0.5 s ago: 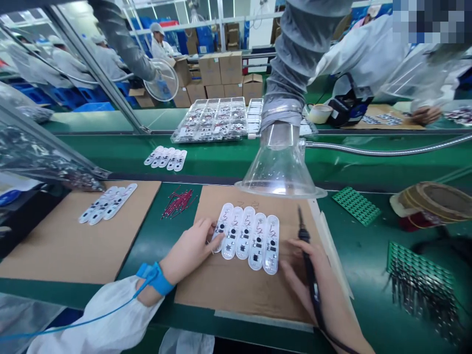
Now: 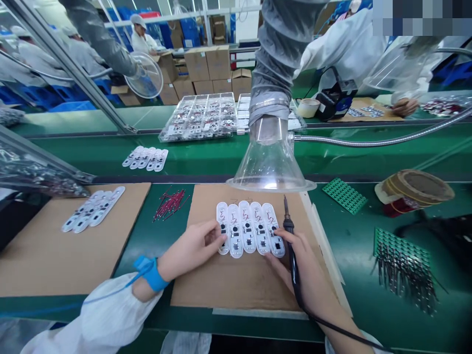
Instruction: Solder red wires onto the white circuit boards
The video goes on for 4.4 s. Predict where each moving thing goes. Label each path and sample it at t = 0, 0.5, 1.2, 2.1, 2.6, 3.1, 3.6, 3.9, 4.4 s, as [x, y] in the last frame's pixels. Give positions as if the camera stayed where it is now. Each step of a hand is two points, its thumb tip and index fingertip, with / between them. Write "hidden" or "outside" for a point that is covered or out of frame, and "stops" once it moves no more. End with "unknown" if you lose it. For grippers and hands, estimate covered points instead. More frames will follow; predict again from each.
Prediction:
black soldering iron: [292, 256] [289, 256] [321, 263] [332, 255] [331, 256] [324, 257] [322, 258] [327, 253] [311, 251]
thin silver solder wire: hidden hidden [270, 241] [209, 254] stops
left hand: [226, 237]/[219, 243] [226, 241]/[227, 235] [249, 232]/[243, 245] [236, 215]/[234, 219] [239, 217]/[235, 221] [237, 215]/[234, 220] [235, 212]/[233, 216] stops
right hand: [270, 249]/[273, 232] [272, 250]/[271, 237] [299, 245]/[294, 254] [313, 246]/[312, 244] [314, 247]/[313, 245] [306, 245]/[305, 244] [302, 247]/[303, 246] [310, 243]/[310, 243] [294, 243]/[294, 240]

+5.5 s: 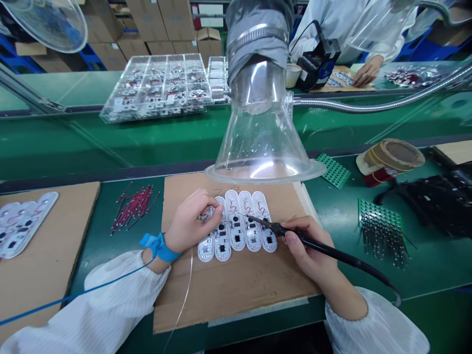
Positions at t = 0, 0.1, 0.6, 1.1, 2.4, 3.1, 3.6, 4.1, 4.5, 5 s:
black soldering iron: [303, 239] [303, 239] [306, 239] [296, 233] [282, 235] [285, 244] [272, 246] [278, 245] [266, 244] [267, 245]
thin silver solder wire: [191, 270] [191, 270] [185, 266] [182, 262] [182, 262] [159, 270] [161, 272] [160, 271] [160, 272] [149, 270]
left hand: [219, 205]/[217, 212] [219, 205]/[216, 212] [211, 200]/[210, 207] [209, 199]/[207, 205] [212, 201]/[210, 208] [189, 213]/[188, 215] [193, 215]/[194, 217] [191, 215]/[189, 218] [194, 216]/[192, 220] [176, 207]/[173, 210]
right hand: [282, 233]/[282, 227] [282, 233]/[282, 228] [288, 233]/[287, 229] [278, 226]/[277, 224] [266, 229]/[265, 227] [270, 235]/[269, 232] [256, 236]/[255, 234] [263, 239]/[262, 234] [250, 239]/[250, 235] [252, 238]/[252, 235]

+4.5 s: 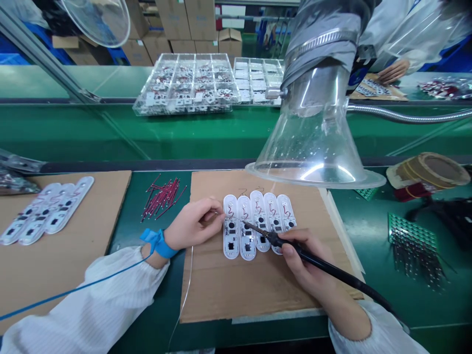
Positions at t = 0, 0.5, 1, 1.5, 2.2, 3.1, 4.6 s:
black soldering iron: [299, 251] [300, 251] [291, 245] [285, 249] [280, 247] [335, 274] [387, 304]
thin silver solder wire: [192, 265] [183, 262] [184, 264] [185, 263] [183, 264] [190, 303] [223, 293]
left hand: [222, 214]/[221, 218] [206, 204]/[205, 207] [213, 210]/[213, 213] [216, 213]/[216, 216] [214, 212]/[214, 215] [247, 237]/[253, 242] [254, 239]/[254, 243]
right hand: [282, 244]/[281, 240] [283, 243]/[282, 240] [273, 237]/[272, 234] [267, 238]/[266, 238] [261, 239]/[261, 237] [309, 263]/[296, 254] [360, 286]/[358, 285]

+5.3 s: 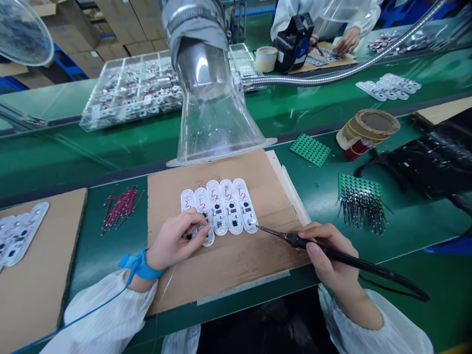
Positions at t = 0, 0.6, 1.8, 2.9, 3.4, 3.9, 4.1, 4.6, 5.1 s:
black soldering iron: [322, 250] [313, 250] [324, 251] [299, 252] [297, 251] [296, 252] [292, 253] [286, 250] [278, 250]
thin silver solder wire: [171, 276] [170, 277] [164, 276] [165, 276] [165, 277] [164, 277] [165, 277] [159, 276] [159, 275]
left hand: [205, 224]/[205, 228] [205, 224]/[205, 228] [195, 220]/[196, 223] [199, 219]/[200, 224] [199, 220]/[199, 225] [199, 221]/[199, 225] [199, 221]/[199, 226] [189, 219]/[189, 223] [192, 220]/[191, 225]
right hand: [302, 241]/[300, 240] [296, 243]/[293, 240] [312, 243]/[306, 241] [281, 244]/[279, 242] [281, 245]/[279, 242] [279, 245]/[276, 242] [276, 246]/[274, 243] [269, 244]/[267, 239] [265, 243]/[261, 241]

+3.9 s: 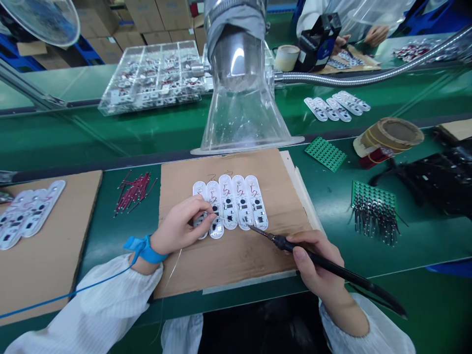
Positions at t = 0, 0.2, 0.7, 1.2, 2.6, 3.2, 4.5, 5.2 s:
black soldering iron: [308, 254] [304, 255] [297, 251] [289, 250] [280, 253] [277, 255] [267, 257] [263, 256]
thin silver solder wire: [176, 264] [177, 264] [171, 262] [171, 261] [167, 263] [158, 265] [157, 267] [155, 268]
left hand: [211, 213]/[211, 218] [212, 214]/[211, 218] [202, 211]/[201, 215] [205, 212]/[204, 217] [204, 214]/[203, 218] [194, 219]/[193, 222] [199, 222]/[198, 226] [197, 223]/[196, 228]
right hand: [290, 245]/[288, 243] [287, 246]/[285, 243] [280, 243]/[279, 238] [276, 242]/[273, 239] [267, 247]/[266, 242] [268, 250]/[264, 244] [257, 251]/[254, 247] [252, 254]/[251, 247]

